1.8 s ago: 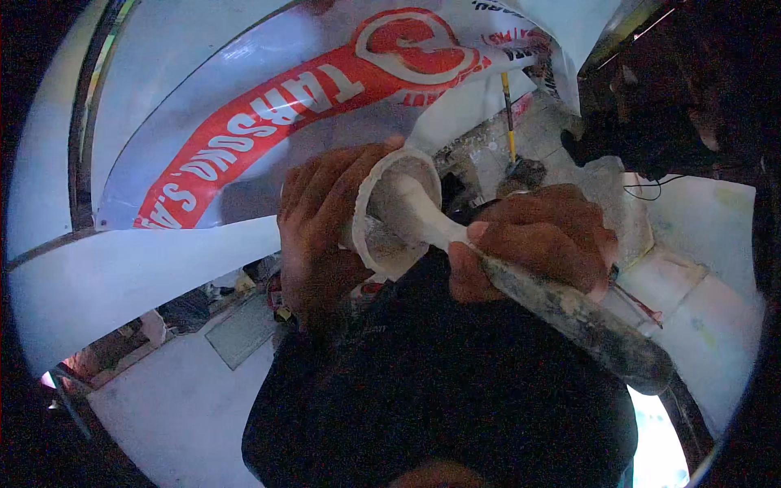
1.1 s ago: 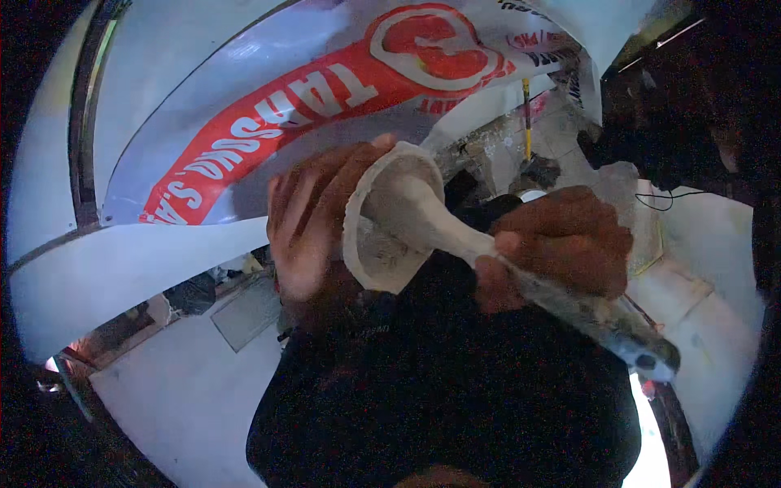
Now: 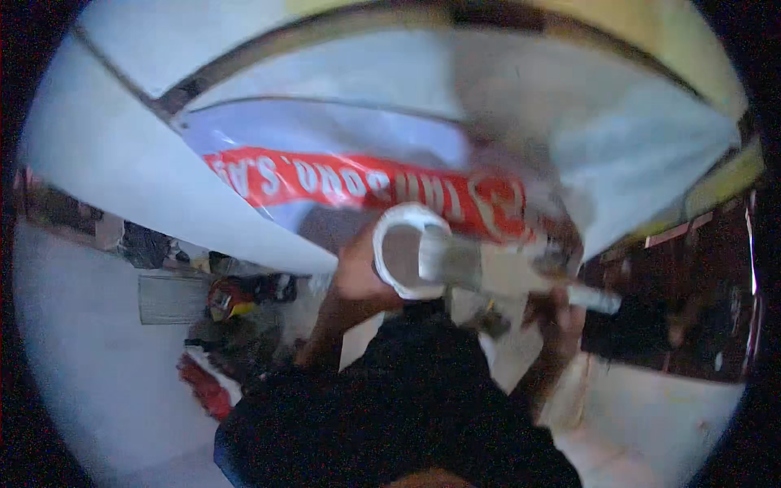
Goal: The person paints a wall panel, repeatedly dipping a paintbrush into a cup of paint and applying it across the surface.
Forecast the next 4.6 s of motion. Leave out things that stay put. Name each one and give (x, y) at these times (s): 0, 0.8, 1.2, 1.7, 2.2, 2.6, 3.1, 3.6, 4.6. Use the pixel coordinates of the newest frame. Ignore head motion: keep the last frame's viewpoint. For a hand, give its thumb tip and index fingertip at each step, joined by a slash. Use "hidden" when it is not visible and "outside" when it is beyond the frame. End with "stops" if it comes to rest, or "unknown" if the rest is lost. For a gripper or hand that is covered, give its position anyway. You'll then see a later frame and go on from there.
plastic paint cup: (410, 251) (305, 149) (272, 83) (293, 87) (289, 135) (305, 170) (302, 184) (289, 193) (319, 175)
paintbrush: (512, 276) (473, 127) outside hidden hidden hidden (258, 71) outside outside
left hand: (419, 265)/(409, 215) (342, 175)/(316, 102) (290, 45)/(291, 12) (311, 50)/(312, 21) (308, 126)/(309, 79) (318, 187)/(305, 132) (315, 207)/(288, 151) (309, 221)/(281, 157) (324, 210)/(301, 150)
right hand: (553, 287)/(547, 276) (553, 169)/(559, 128) unknown

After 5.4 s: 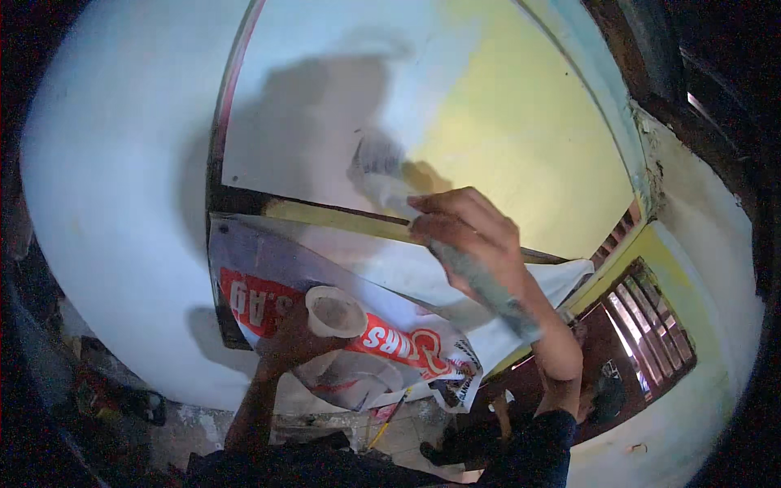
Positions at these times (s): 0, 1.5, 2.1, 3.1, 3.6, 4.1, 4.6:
plastic paint cup: (333, 317) (336, 318) (330, 332) (326, 349) (316, 338) (320, 335) (326, 331)
paintbrush: (430, 232) (438, 113) (524, 40) (510, 142) (395, 274) (512, 98) (439, 239)
left hand: (346, 345)/(309, 295) (345, 343)/(317, 295) (346, 355)/(322, 307) (345, 368)/(325, 322) (330, 354)/(308, 310) (338, 359)/(322, 312) (346, 353)/(330, 310)
right hand: (447, 227)/(429, 217) (455, 100)/(430, 93) (516, 33)/(511, 27) (521, 172)/(517, 160) (398, 278)/(390, 268) (507, 128)/(501, 104) (432, 245)/(429, 235)

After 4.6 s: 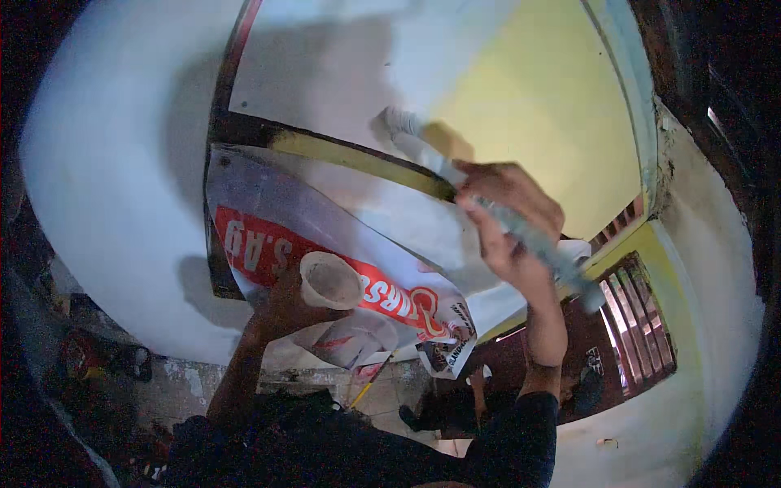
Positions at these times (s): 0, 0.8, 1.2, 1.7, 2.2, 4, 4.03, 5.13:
plastic paint cup: (330, 285) (335, 289) (331, 292) (335, 297) (345, 286) (337, 315) (341, 319) (311, 332)
paintbrush: (476, 195) (607, 119) (482, 175) (489, 158) (521, 172) (457, 324) (458, 327) (425, 373)
left hand: (349, 311)/(335, 263) (341, 327)/(321, 258) (344, 344)/(336, 265) (351, 331)/(340, 274) (355, 317)/(343, 267) (349, 348)/(342, 287) (350, 351)/(344, 291) (321, 333)/(313, 285)
right hand: (467, 201)/(466, 190) (549, 159)/(594, 133) (495, 200)/(496, 182) (491, 174)/(491, 144) (509, 176)/(512, 167) (448, 334)/(457, 322) (447, 337)/(457, 325) (404, 380)/(436, 364)

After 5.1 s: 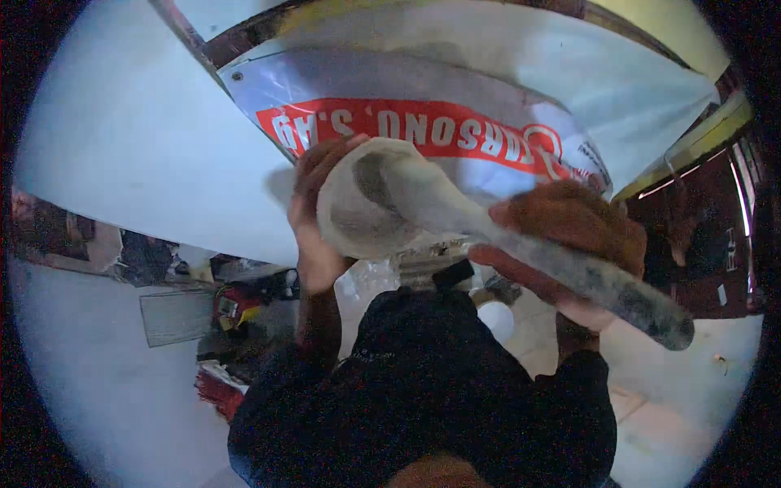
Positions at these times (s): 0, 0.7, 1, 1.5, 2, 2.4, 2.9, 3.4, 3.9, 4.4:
plastic paint cup: (369, 199) (359, 213) (361, 201) (383, 121) (356, 83) outside outside (336, 72) (379, 126) (419, 143)
paintbrush: (500, 234) (444, 272) (473, 244) (529, 132) (559, 122) hidden hidden hidden hidden hidden
left hand: (386, 197)/(350, 143) (371, 196)/(340, 154) (382, 198)/(333, 145) (412, 158)/(359, 92) (402, 113)/(346, 45) outside unknown
right hand: (477, 247)/(506, 218) (445, 276)/(428, 244) (455, 267)/(457, 214) (555, 134)/(550, 126) (549, 155)/(573, 124) unknown

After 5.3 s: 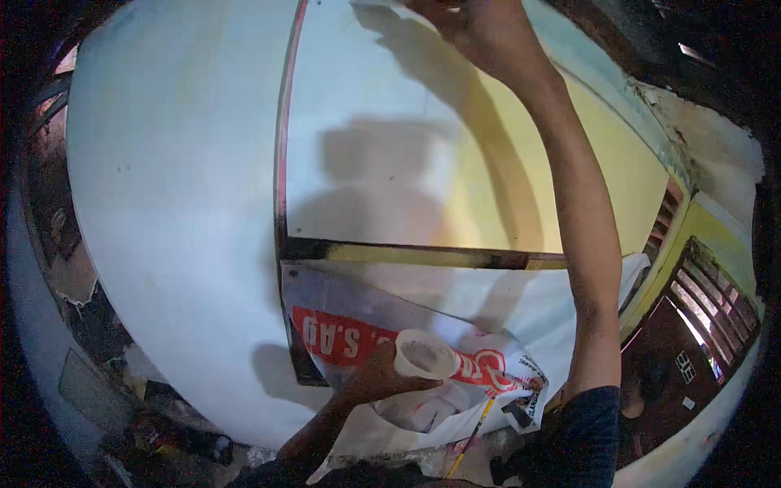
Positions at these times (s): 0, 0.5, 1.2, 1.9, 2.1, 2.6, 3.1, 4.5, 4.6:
plastic paint cup: (422, 365) (420, 379) (411, 379) (398, 381) (400, 377) (398, 384) (404, 388) (368, 410) (362, 413)
paintbrush: (449, 4) (524, 28) (480, 137) (470, 143) (514, 86) (509, 44) (495, 62) (470, 122) (461, 194)
left hand: (434, 386)/(430, 351) (435, 394)/(426, 359) (422, 395)/(395, 349) (414, 392)/(399, 351) (415, 393)/(401, 353) (416, 393)/(403, 357) (424, 399)/(410, 364) (383, 420)/(370, 394) (381, 426)/(368, 397)
right hand: outside (510, 25)/(498, 12) (483, 146)/(465, 121) (477, 150)/(463, 129) (499, 105)/(487, 90) (509, 51)/(503, 31) (509, 65)/(500, 53) (480, 139)/(465, 111) (474, 210)/(456, 186)

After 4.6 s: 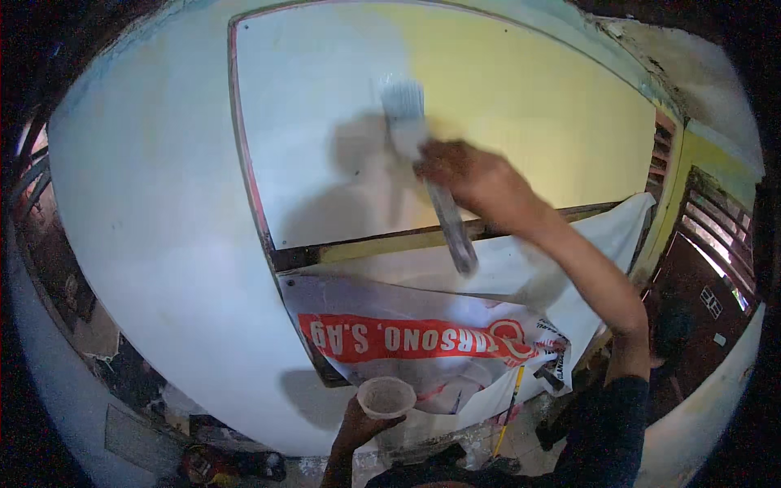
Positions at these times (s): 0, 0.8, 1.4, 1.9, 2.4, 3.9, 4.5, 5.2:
plastic paint cup: (386, 403) (376, 410) (395, 403) (401, 407) (394, 412) (431, 384) (461, 388) (461, 373)
paintbrush: (427, 171) (417, 128) (437, 206) (449, 266) hidden (527, 384) (513, 404) (514, 392)
left hand: (405, 413)/(390, 386) (400, 419)/(385, 394) (413, 415)/(397, 385) (419, 420)/(404, 391) (410, 422)/(395, 396) (439, 394)/(431, 352) (456, 381)/(463, 352) (452, 374)/(452, 335)
right hand: (445, 183)/(420, 164) (430, 132)/(419, 114) (439, 20)/(433, 8) (460, 271)/(435, 254) (445, 80)/(436, 67) (511, 407)/(530, 373) (497, 413)/(511, 383) (521, 396)/(507, 387)

